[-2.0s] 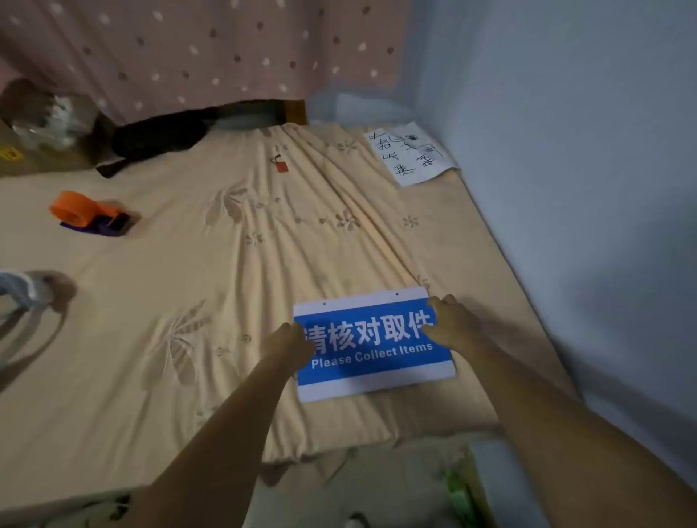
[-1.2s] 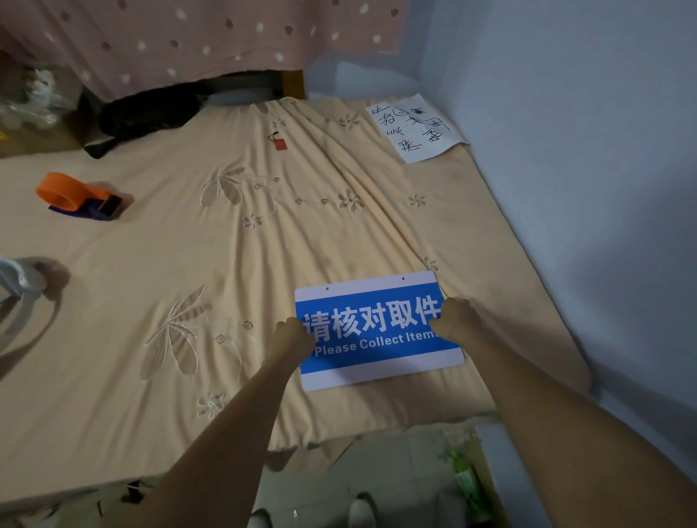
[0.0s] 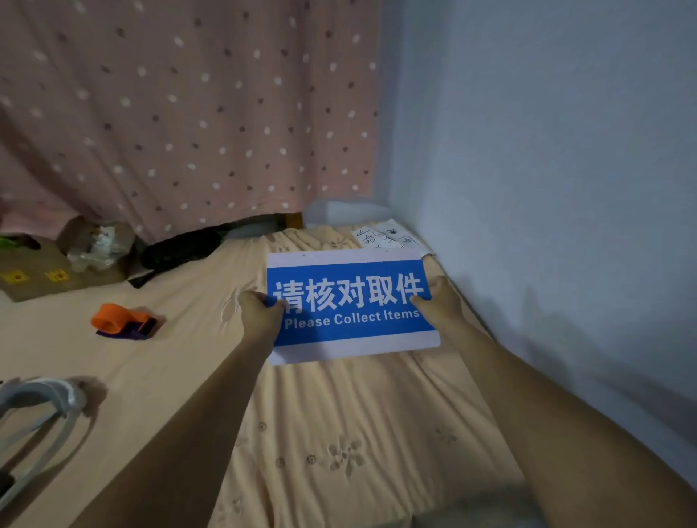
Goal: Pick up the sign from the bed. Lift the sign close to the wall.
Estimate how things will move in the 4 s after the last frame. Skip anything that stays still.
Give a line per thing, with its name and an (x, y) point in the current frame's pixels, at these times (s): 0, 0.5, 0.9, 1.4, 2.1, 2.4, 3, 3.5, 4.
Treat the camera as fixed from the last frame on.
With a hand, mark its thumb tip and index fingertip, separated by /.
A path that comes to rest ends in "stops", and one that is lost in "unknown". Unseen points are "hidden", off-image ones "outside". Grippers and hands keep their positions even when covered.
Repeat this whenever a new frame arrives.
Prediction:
blue and white sign: (350, 305) (371, 214) (395, 165) (443, 132) outside hidden hidden hidden hidden
left hand: (281, 300)/(272, 304) (283, 206)/(266, 206) (291, 153)/(271, 152) (318, 118)/(297, 114) (530, 42)/(493, 34) outside unknown
right hand: (411, 296)/(421, 288) (452, 209)/(472, 200) (492, 160)/(512, 150) (573, 122)/(616, 110) outside unknown

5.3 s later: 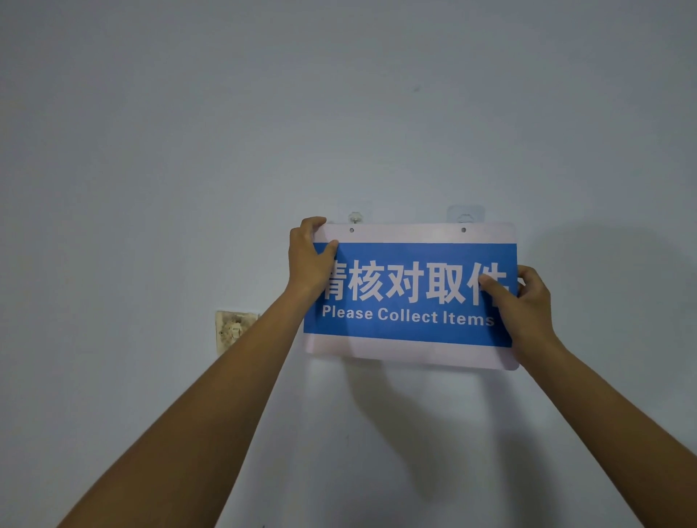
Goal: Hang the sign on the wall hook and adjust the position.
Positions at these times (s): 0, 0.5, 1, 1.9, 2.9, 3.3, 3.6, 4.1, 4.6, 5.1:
left hand: (332, 237)/(321, 220) (335, 237)/(325, 220) (336, 235)/(326, 219) (339, 240)/(314, 229) (394, 227)/(386, 214) (462, 231)/(458, 225) (459, 230)/(457, 228) (459, 229)/(456, 226) (450, 222)/(452, 222) (449, 220)/(439, 221)
right hand: (485, 271)/(500, 270) (484, 271)/(500, 271) (483, 272)/(498, 271) (482, 272)/(499, 270) (478, 283)/(495, 280) (483, 277)/(500, 272) (494, 271)/(496, 273) (514, 220)/(484, 238) (492, 217)/(500, 218) (494, 212)/(507, 216)

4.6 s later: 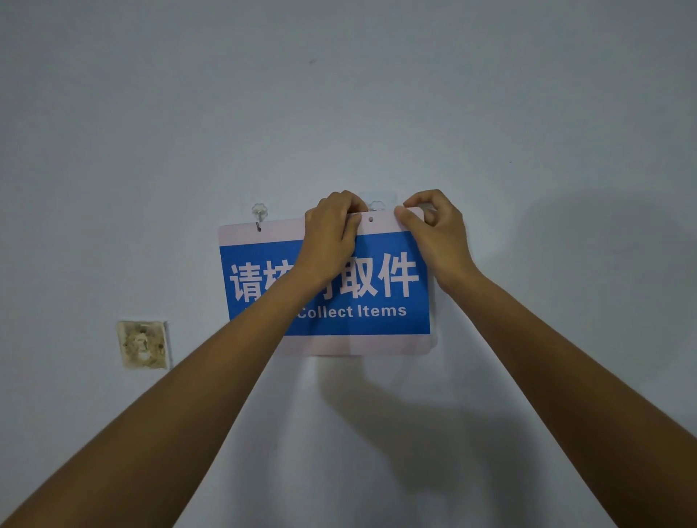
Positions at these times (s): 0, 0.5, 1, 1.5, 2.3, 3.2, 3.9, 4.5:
right hand: (400, 203)/(411, 205) (402, 199)/(418, 202) (402, 201)/(420, 205) (402, 203)/(419, 207) (403, 200)/(420, 205) (406, 213)/(424, 218) (407, 215)/(423, 219) (404, 202)/(420, 206)

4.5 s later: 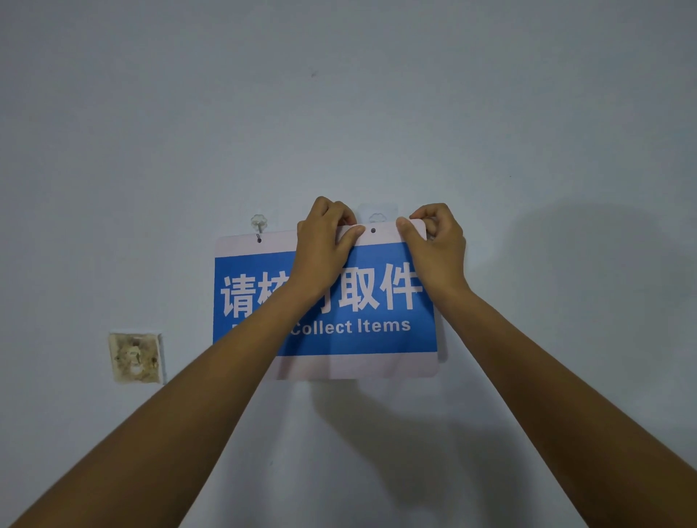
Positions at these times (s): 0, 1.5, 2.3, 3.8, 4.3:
left hand: (361, 223)/(353, 224) (364, 226)/(362, 229) (362, 227)/(361, 228) (370, 256)/(356, 229) (369, 257)/(354, 233)
right hand: (405, 214)/(421, 219) (408, 222)/(422, 227) (421, 211)/(401, 231) (393, 242)/(420, 235) (393, 242)/(422, 228)

